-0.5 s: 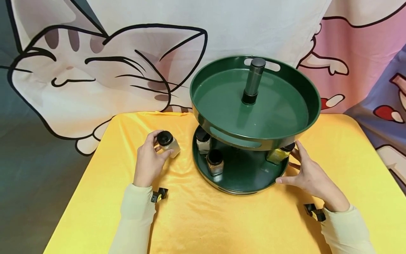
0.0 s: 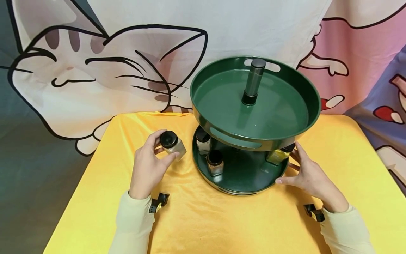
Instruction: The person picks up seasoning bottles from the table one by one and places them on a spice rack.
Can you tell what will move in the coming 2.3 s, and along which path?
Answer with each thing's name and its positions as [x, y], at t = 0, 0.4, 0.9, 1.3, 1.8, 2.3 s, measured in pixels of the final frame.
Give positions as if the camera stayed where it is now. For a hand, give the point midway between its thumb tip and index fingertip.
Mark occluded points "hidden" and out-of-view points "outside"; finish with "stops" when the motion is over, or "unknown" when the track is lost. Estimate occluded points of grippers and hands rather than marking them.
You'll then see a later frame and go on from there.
beige seasoning bottle with black cap: [173, 144] [183, 150] [196, 159] [212, 167] [235, 169] [247, 171]
left hand: [171, 142] [182, 148] [197, 158] [214, 167] [238, 168] [247, 168]

